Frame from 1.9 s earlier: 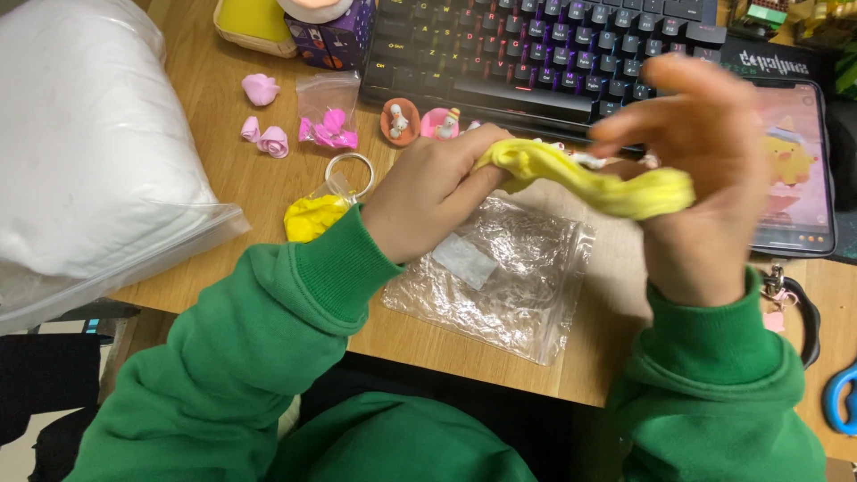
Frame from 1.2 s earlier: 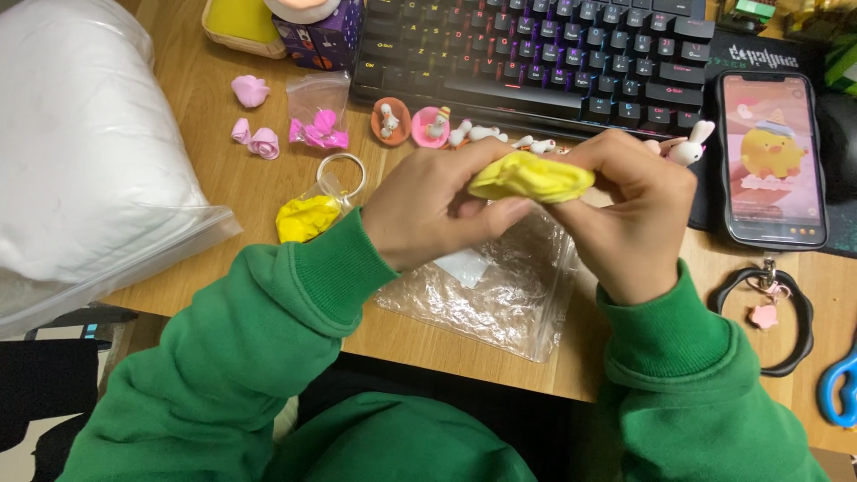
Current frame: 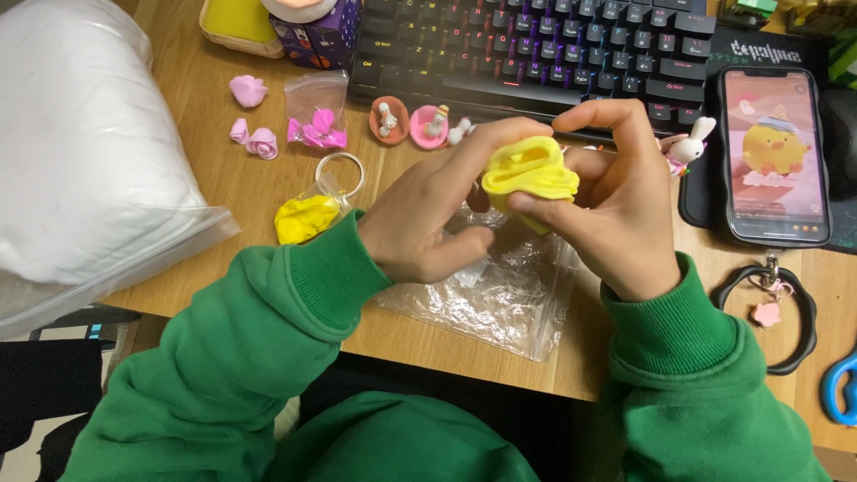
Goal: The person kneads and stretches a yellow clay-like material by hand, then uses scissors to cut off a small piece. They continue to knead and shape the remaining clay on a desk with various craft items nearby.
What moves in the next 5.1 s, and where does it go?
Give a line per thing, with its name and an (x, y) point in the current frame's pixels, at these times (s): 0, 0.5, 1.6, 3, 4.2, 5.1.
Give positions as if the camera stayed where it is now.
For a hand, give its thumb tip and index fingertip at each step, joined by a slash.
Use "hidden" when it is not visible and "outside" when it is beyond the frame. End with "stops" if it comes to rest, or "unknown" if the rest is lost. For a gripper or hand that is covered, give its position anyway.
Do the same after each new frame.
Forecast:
pale yellow clay lump: (529, 174) (536, 186) (518, 186) (550, 169) (575, 161) (534, 185)
left hand: (492, 235)/(539, 132) (521, 210)/(537, 164) (498, 177)/(526, 147) (474, 138)/(487, 161) (521, 189)/(533, 188) (527, 212)/(558, 180)
right hand: (512, 203)/(567, 129) (542, 171)/(533, 204) (515, 198)/(515, 226) (649, 159)/(596, 112) (619, 130)/(663, 145) (499, 206)/(562, 165)

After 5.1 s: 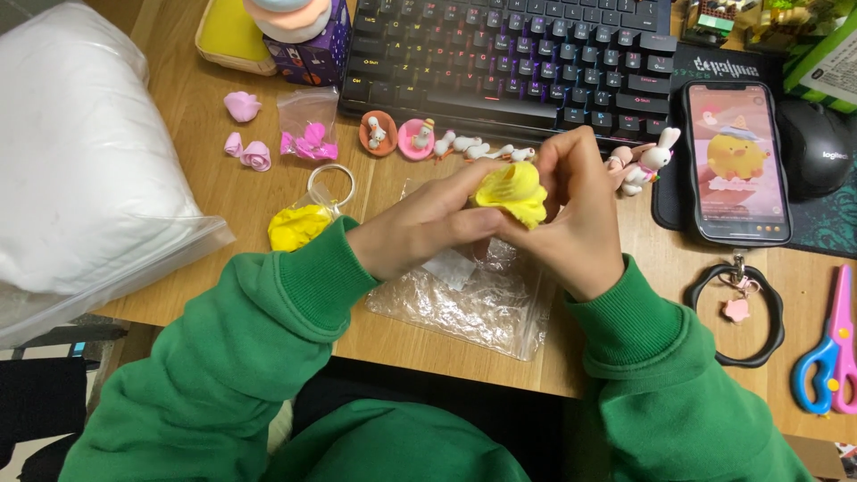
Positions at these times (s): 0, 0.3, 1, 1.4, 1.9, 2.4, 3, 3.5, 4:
pale yellow clay lump: (512, 191) (507, 193) (487, 174) (486, 171) (509, 149) (498, 136) (491, 169) (502, 139) (497, 146)
left hand: (503, 215)/(534, 187) (500, 203)/(509, 180) (479, 167)/(474, 163) (462, 148)/(484, 154) (454, 174)/(507, 101) (438, 147)/(470, 68) (476, 175)/(471, 156) (447, 162)/(456, 91) (480, 163)/(484, 121)
right hand: (480, 212)/(538, 173) (469, 225)/(497, 163) (498, 194)/(498, 158) (519, 172)/(494, 151) (551, 157)/(501, 147) (509, 185)/(513, 158) (515, 176)/(493, 144) (514, 163)/(537, 116) (527, 158)/(529, 110)

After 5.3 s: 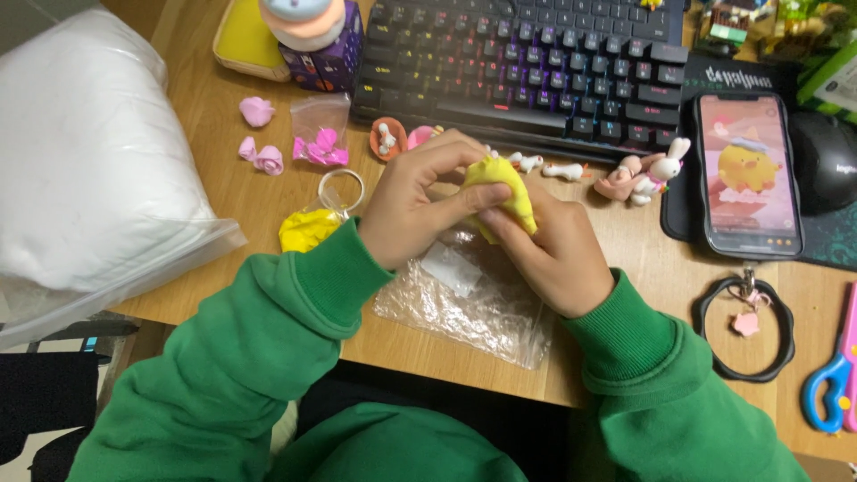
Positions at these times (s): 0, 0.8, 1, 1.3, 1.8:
pale yellow clay lump: (501, 191) (492, 208) (493, 209) (512, 196) (572, 180)
left hand: (505, 191)/(507, 182) (494, 178)/(489, 198) (500, 185)/(503, 203) (518, 224)/(515, 208) (514, 214)/(536, 188)
right hand: (488, 213)/(492, 211) (506, 240)/(535, 162) (493, 228)/(505, 169) (504, 203)/(515, 174) (610, 147)/(643, 149)

